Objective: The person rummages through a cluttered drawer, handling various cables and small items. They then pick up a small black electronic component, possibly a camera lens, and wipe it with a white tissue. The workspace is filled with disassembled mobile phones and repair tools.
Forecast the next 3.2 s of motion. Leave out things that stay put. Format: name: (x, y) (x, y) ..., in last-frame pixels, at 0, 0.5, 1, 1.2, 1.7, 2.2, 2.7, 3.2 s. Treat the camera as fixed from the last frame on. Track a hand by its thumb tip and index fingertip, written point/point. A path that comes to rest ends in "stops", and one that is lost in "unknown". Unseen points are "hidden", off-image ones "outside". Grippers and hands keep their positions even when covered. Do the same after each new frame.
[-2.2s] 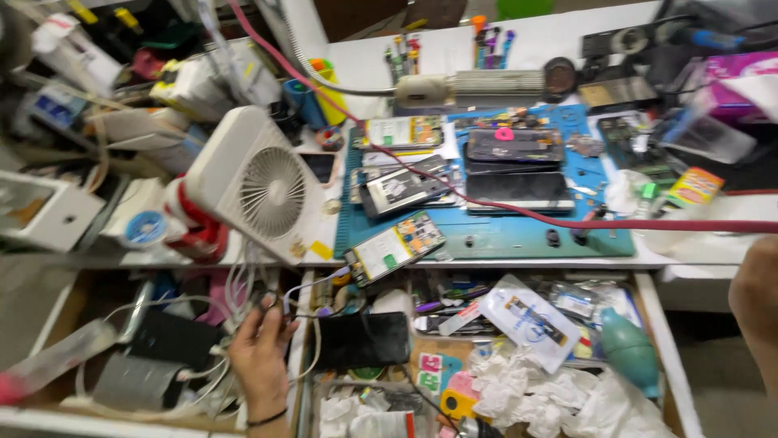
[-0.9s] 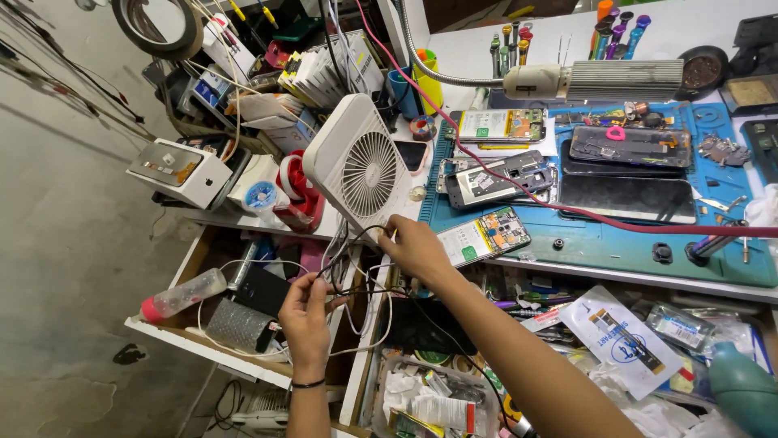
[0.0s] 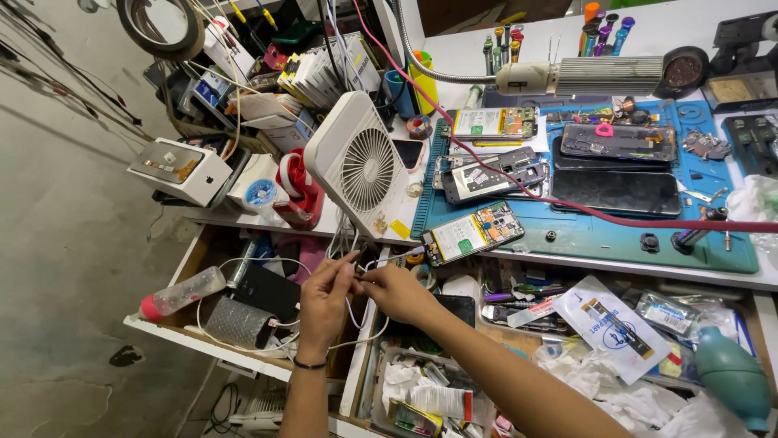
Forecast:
small round black lamp with black cable: (360, 270) (362, 259) (344, 275) (349, 280) (481, 337) (390, 320) (354, 307) (378, 327)
left hand: (351, 265)/(359, 253) (366, 276)/(364, 273) (305, 220)/(318, 242) (281, 194)/(299, 210) (390, 297)/(394, 282) (294, 249)/(305, 252) (231, 234)/(252, 235) (214, 254)/(240, 258)
right hand: (362, 284)/(358, 284) (361, 251)/(351, 268) (375, 271)/(371, 289) (380, 284)/(386, 301) (392, 280)/(400, 302) (396, 284)/(397, 305) (373, 310)/(386, 329) (347, 319)/(356, 330)

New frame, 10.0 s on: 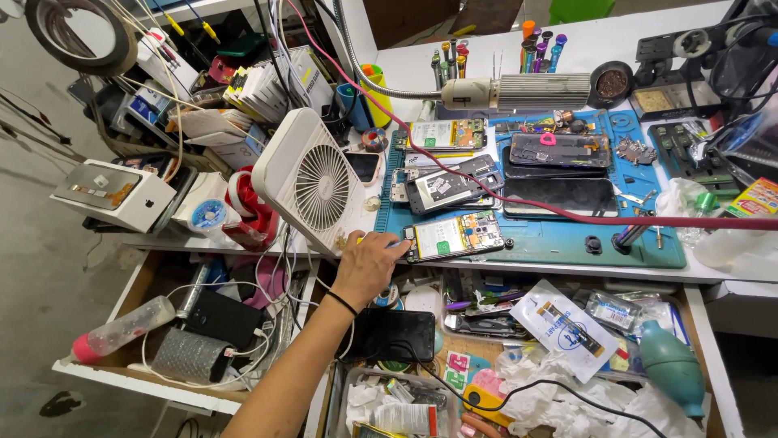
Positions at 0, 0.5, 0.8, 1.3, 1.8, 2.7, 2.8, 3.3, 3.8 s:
small round black lamp with black cable: hidden hidden (634, 437) (552, 359) (573, 337) (566, 316) (565, 312) (580, 289) (562, 241)
left hand: (393, 256)/(408, 245) (423, 265)/(425, 239) outside/(572, 319) (527, 406)/(527, 326) (563, 389)/(558, 312) (552, 326)/(550, 291) (570, 349)/(550, 281) (587, 307)/(568, 274) (567, 258)/(559, 228)

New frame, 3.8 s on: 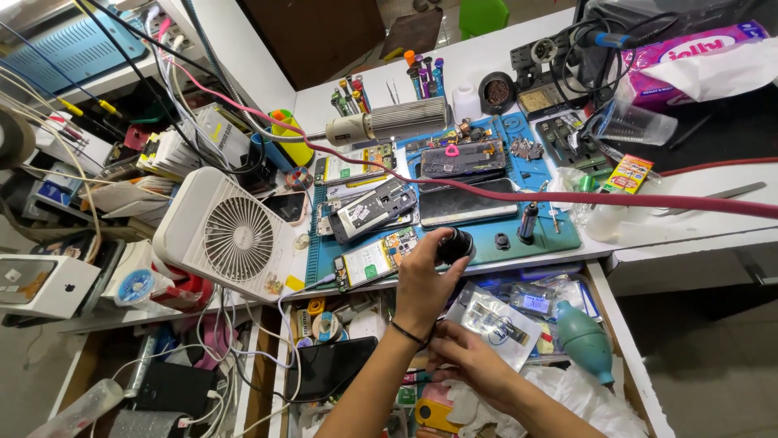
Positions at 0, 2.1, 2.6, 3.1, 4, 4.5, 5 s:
small round black lamp with black cable: (453, 247) (477, 251) stops
left hand: (467, 260)/(452, 234) (477, 335)/(473, 317) (465, 299)/(467, 330) (463, 318)/(459, 303) (449, 342)/(443, 314) (447, 325)/(435, 300) (452, 325)/(452, 301)

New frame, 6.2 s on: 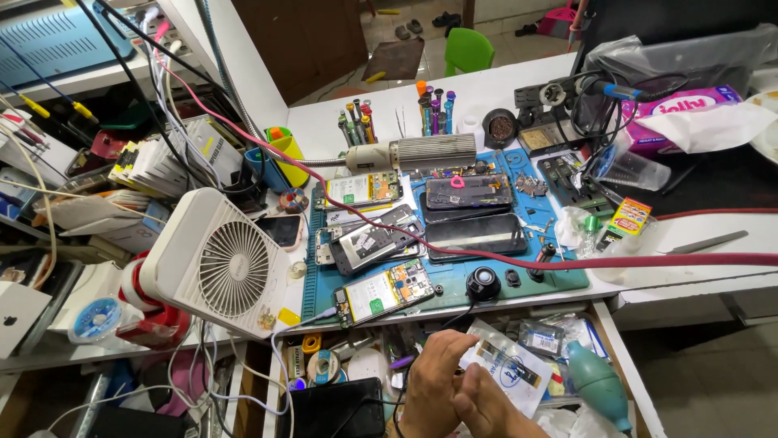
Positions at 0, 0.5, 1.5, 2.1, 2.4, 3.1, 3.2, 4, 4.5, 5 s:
metal tweezers: (708, 242) (708, 242) (708, 242) (708, 242) (708, 242) (708, 242) (708, 242) (708, 242) (744, 264) (539, 328)
left hand: (470, 360)/(476, 338) (475, 367)/(477, 341) (475, 368)/(479, 340) (476, 369)/(481, 340) (474, 369)/(481, 341) (477, 370)/(476, 342) (468, 375)/(465, 342) (468, 361)/(471, 339) (487, 381)/(490, 371) (483, 425)/(481, 424)
right hand: (451, 398)/(446, 412) (442, 406)/(468, 413) (442, 408)/(471, 414) (446, 408)/(475, 414) (445, 409)/(473, 414) (442, 413)/(471, 413) (454, 421)/(471, 414) (727, 258)/(711, 229) (751, 264)/(738, 255) (558, 315)/(519, 324)

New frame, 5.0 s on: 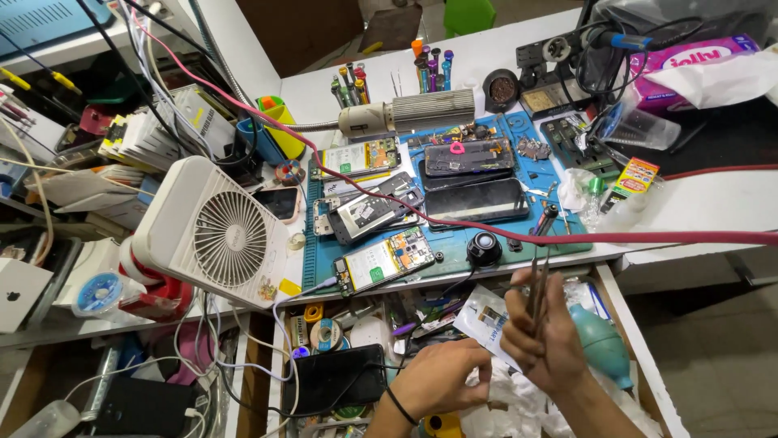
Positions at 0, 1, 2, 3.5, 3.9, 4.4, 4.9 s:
metal tweezers: (539, 290) (488, 341) (481, 341) (482, 330) (479, 328) (476, 333) (480, 341)
crumpled white tissue: (489, 387) (454, 340) (444, 329) (445, 330) (446, 319) (455, 338) (445, 329)
left hand: (483, 387)/(481, 386) (438, 300)/(443, 296) (437, 312)/(425, 302) (428, 304)/(407, 276) (433, 305)/(406, 263) (447, 317)/(409, 262) (436, 317)/(385, 291)
right hand: (557, 276)/(517, 286) (485, 322)/(472, 346) (477, 323)/(464, 348) (467, 337)/(470, 349) (477, 339)/(476, 356) (479, 330)/(487, 363) (474, 323)/(479, 359)

